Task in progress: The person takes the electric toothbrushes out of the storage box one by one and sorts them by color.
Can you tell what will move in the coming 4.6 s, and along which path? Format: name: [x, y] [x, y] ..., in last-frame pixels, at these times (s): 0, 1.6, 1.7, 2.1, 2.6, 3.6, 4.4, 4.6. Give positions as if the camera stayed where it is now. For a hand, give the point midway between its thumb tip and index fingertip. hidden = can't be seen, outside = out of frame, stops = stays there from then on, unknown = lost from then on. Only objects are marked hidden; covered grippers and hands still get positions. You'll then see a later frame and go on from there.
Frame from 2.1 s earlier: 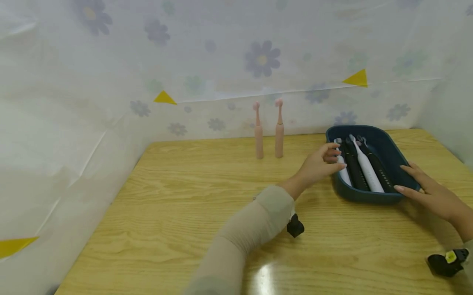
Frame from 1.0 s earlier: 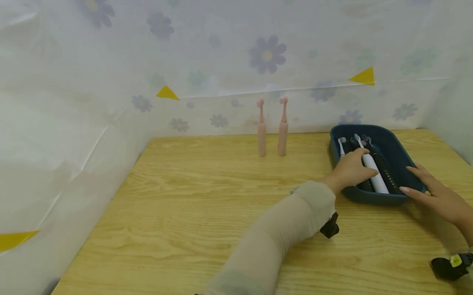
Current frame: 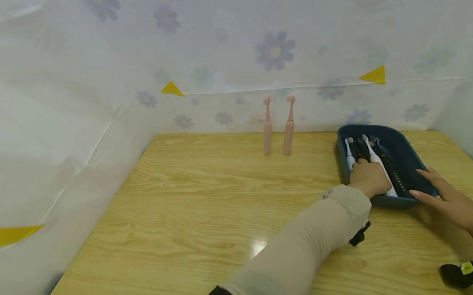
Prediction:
black electric toothbrush: [364, 157] [361, 154] [360, 155] [359, 154] [368, 149] [380, 135] [347, 123] [328, 119]
left hand: [384, 178] [374, 173] [375, 173] [385, 173] [391, 163] [377, 146] [337, 137] [320, 131]

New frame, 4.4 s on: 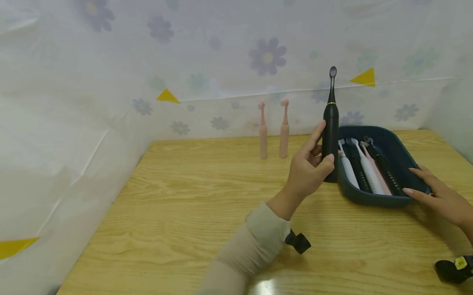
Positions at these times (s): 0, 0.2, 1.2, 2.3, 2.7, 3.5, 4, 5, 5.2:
black electric toothbrush: [331, 129] [315, 126] [243, 129] [220, 133] [222, 131] [220, 134] [221, 134] [224, 133] [224, 133]
left hand: [330, 139] [313, 134] [242, 133] [226, 139] [227, 139] [228, 142] [228, 142] [231, 143] [231, 144]

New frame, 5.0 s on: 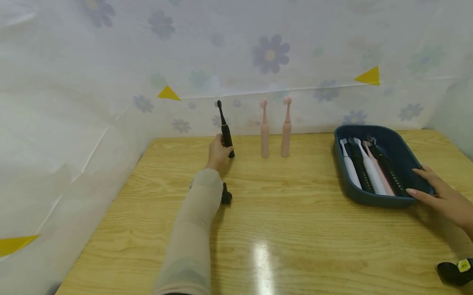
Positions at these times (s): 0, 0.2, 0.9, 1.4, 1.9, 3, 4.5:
left hand: [233, 142] [233, 142] [227, 138] [226, 135] [241, 138] [291, 148] [352, 155]

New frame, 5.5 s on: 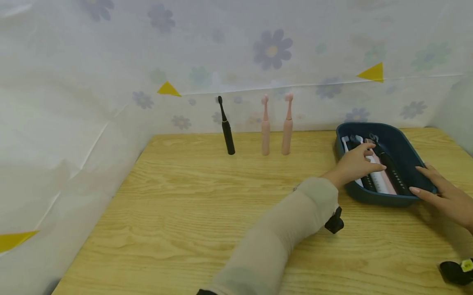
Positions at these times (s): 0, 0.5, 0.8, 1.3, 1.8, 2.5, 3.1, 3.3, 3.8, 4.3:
white electric toothbrush: [373, 170] [373, 170] [373, 170] [373, 170] [373, 170] [371, 164] [369, 165] [369, 165] [366, 161] [371, 160]

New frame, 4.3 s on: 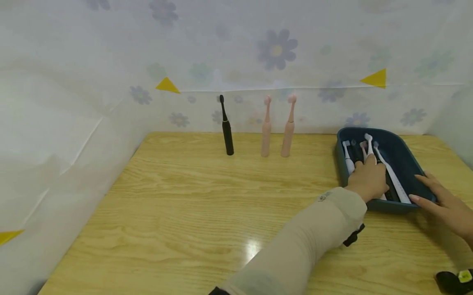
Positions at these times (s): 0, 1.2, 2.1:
white electric toothbrush: [374, 166] [377, 144] [364, 141]
left hand: [388, 179] [386, 145] [369, 142]

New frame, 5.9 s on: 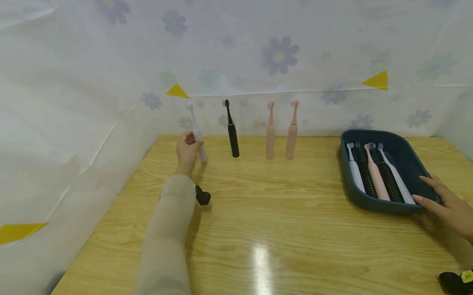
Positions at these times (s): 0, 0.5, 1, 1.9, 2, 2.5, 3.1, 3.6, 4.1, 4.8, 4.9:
left hand: [201, 137] [198, 138] [198, 139] [191, 138] [191, 137] [199, 137] [230, 142] [249, 145] [267, 148] [304, 155] [311, 156]

